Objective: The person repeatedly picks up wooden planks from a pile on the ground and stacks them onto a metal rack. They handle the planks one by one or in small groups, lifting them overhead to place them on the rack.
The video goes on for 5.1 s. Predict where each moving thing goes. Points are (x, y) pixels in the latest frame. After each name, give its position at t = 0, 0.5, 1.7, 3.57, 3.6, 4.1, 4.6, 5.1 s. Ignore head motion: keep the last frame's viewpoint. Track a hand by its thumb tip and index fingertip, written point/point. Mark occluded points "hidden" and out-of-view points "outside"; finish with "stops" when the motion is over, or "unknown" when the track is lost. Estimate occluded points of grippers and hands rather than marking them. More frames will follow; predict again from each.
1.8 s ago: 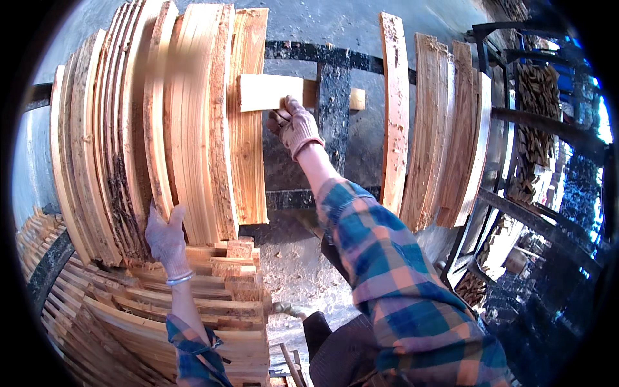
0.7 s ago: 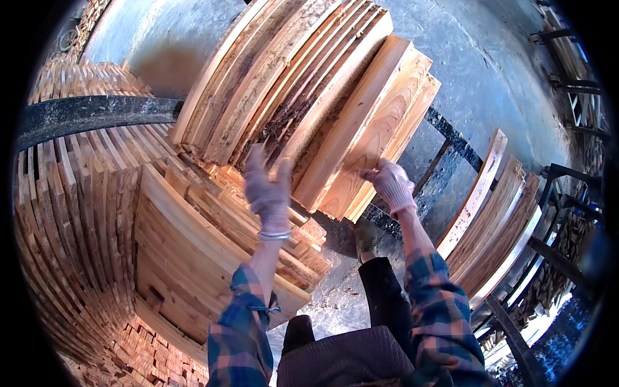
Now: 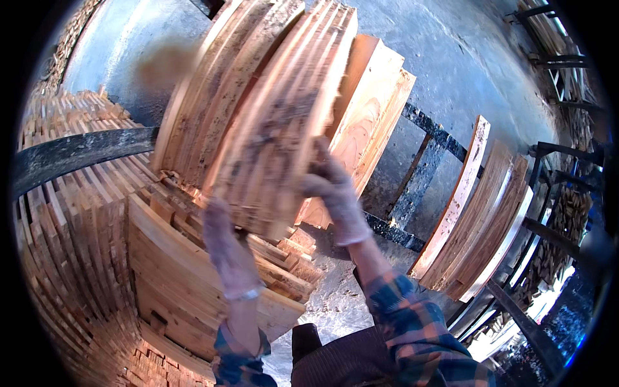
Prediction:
bundle of dark bark-edged planks: (280, 126) (354, 207) (199, 349) (190, 358) (190, 359) (193, 358) (193, 354) (186, 352)
rough brown plank: hidden hidden (210, 317) (169, 218) (169, 218) (169, 218) (169, 218) (170, 231)
flat tan plank: hidden hidden hidden (228, 303) (230, 298) (303, 298) (268, 286) (273, 291)
left hand: (253, 221)/(217, 199) (347, 296)/(329, 249) (204, 353)/(204, 350) (204, 361)/(200, 357) (205, 364)/(201, 361) (201, 358)/(193, 357) (204, 356)/(195, 355) (208, 355)/(193, 362)
right hand: (303, 176)/(317, 142) (380, 273)/(379, 241) (196, 350)/(188, 329) (213, 347)/(197, 327) (215, 345)/(196, 323) (287, 338)/(263, 332) (245, 323)/(234, 320) (165, 262)/(152, 259)

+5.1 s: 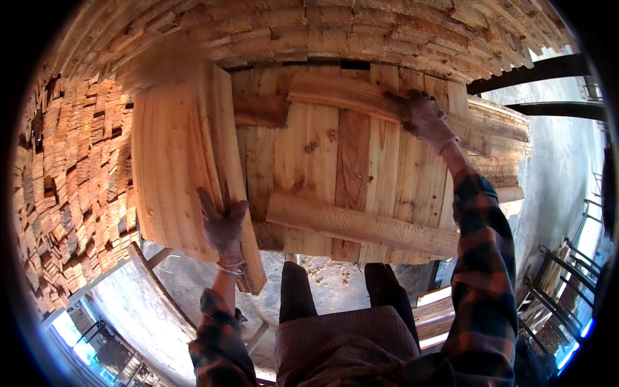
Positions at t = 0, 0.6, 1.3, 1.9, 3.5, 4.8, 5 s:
bundle of dark bark-edged planks: (226, 174) (226, 176) (193, 179) stops
rough brown plank: (397, 106) (380, 92) (408, 94) stops
bundle of wide orange planks: (509, 198) (509, 198) (509, 198) (509, 198) (493, 221) (459, 237) (405, 212)
left hand: (237, 206)/(198, 191) (237, 209)/(199, 194) (170, 200)/(161, 182) (483, 187)/(471, 165) (470, 198)/(468, 202) (437, 285)/(420, 242) (273, 203)/(273, 189)
right hand: (404, 119)/(388, 96) (385, 95)/(363, 80) (419, 282)/(439, 263) (465, 230)/(462, 228) (477, 236)/(468, 229) (459, 266)/(449, 254) (439, 218)/(433, 190)

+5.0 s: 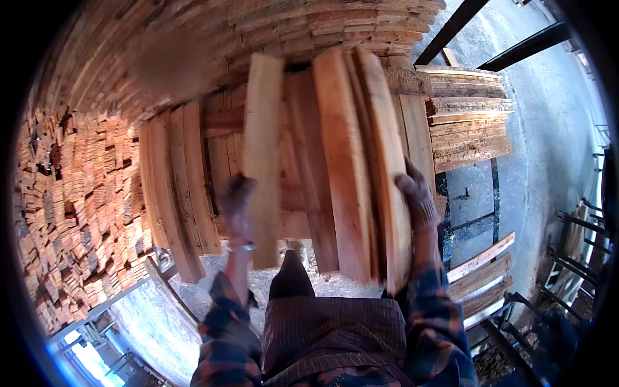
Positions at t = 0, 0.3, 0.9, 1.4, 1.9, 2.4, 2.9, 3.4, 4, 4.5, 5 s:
bundle of wide orange planks: (353, 169) (338, 162) (326, 162) (337, 162) (322, 162) (309, 168) (283, 168) (294, 167) (305, 163) (352, 158) (340, 158)
narrow pale plank: (262, 160) (242, 163) (236, 162) (236, 162) (236, 162) (253, 173) (236, 167) stops
left hand: (245, 184)/(245, 174) (234, 180)/(231, 177) (316, 176)/(278, 152) (298, 165)/(296, 154) (205, 166)/(206, 155) (247, 167)/(247, 160) (219, 180)/(201, 166) (220, 178)/(206, 166) (287, 173)/(269, 152) (309, 171)/(292, 149) (305, 169)/(289, 151)
right hand: (399, 175)/(395, 154) (377, 168)/(388, 149) (362, 190)/(387, 148) (414, 174)/(415, 160) (319, 184)/(350, 142) (329, 175)/(359, 133) (302, 170)/(333, 135) (328, 169)/(348, 148) (403, 169)/(434, 136) (395, 169)/(424, 137) (393, 162)/(419, 138)

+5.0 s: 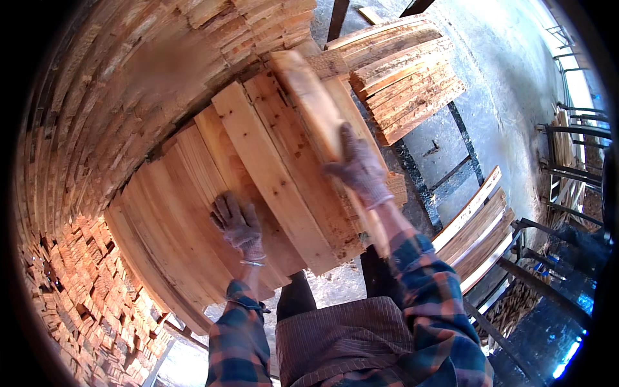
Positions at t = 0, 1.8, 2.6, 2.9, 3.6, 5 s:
bundle of dark bark-edged planks: (157, 252) (155, 265) hidden hidden hidden hidden
bundle of wide orange planks: (276, 179) (235, 202) stops
narrow reddish plank: hidden hidden (180, 262) (227, 237) (417, 209) (196, 228)
reddish grained plank: hidden hidden (191, 295) (205, 331) (248, 290) (250, 314)
left hand: (248, 205)/(227, 194) (172, 270)/(145, 272) (186, 303)/(184, 295) (213, 337)/(213, 326) (232, 296)/(230, 287) (246, 311)/(245, 307)
right hand: (326, 165)/(347, 126) (278, 216)/(270, 189) (191, 284)/(187, 264) (231, 258)/(213, 239) (400, 240)/(410, 196) (202, 248)/(177, 224)

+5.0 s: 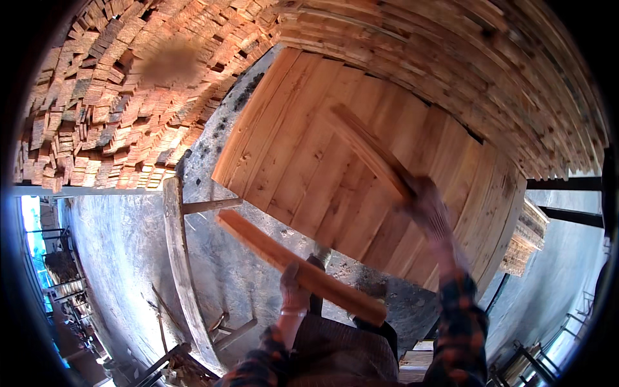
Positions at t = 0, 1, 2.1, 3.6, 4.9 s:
narrow reddish plank: (397, 179) (352, 85) stops
reddish grained plank: (300, 269) (251, 178) (274, 178) stops
slim reddish plank: hidden (242, 226) (325, 149) hidden (325, 133)
bundle of rough speckled planks: (522, 258) (522, 258) (522, 258) (501, 284) (383, 158)
left hand: (309, 266)/(307, 261) (257, 240)/(271, 230) (345, 150)/(333, 123) (503, 270)/(499, 261) (357, 167)/(340, 147)
right hand: (410, 204)/(416, 167) (308, 240)/(302, 205) (467, 303)/(480, 298) (492, 294)/(484, 286) (389, 179)/(409, 167)

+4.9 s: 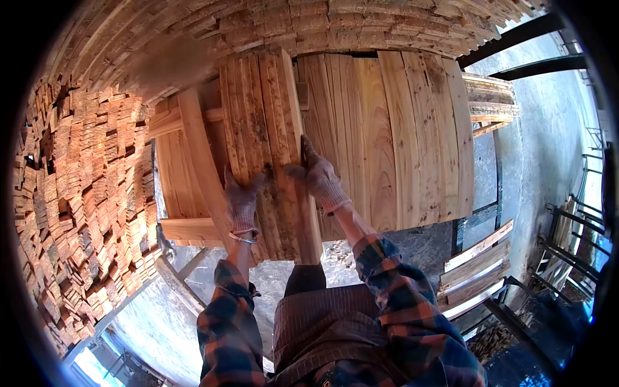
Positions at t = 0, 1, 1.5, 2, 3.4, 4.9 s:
light tan plank: (302, 155) (367, 126) (387, 95) stops
rough-edged tan plank: hidden hidden hidden (293, 156) (395, 212) (395, 212)
left hand: (255, 175)/(234, 167) (300, 191)/(251, 162) (288, 194)/(252, 163) (287, 187)/(247, 160) (228, 186)/(189, 180) (246, 184)/(243, 173)
right hand: (285, 167)/(304, 138) (388, 164)/(380, 123) (373, 123)/(368, 94) (287, 161)/(296, 130) (340, 189)/(346, 149) (272, 171)/(290, 140)

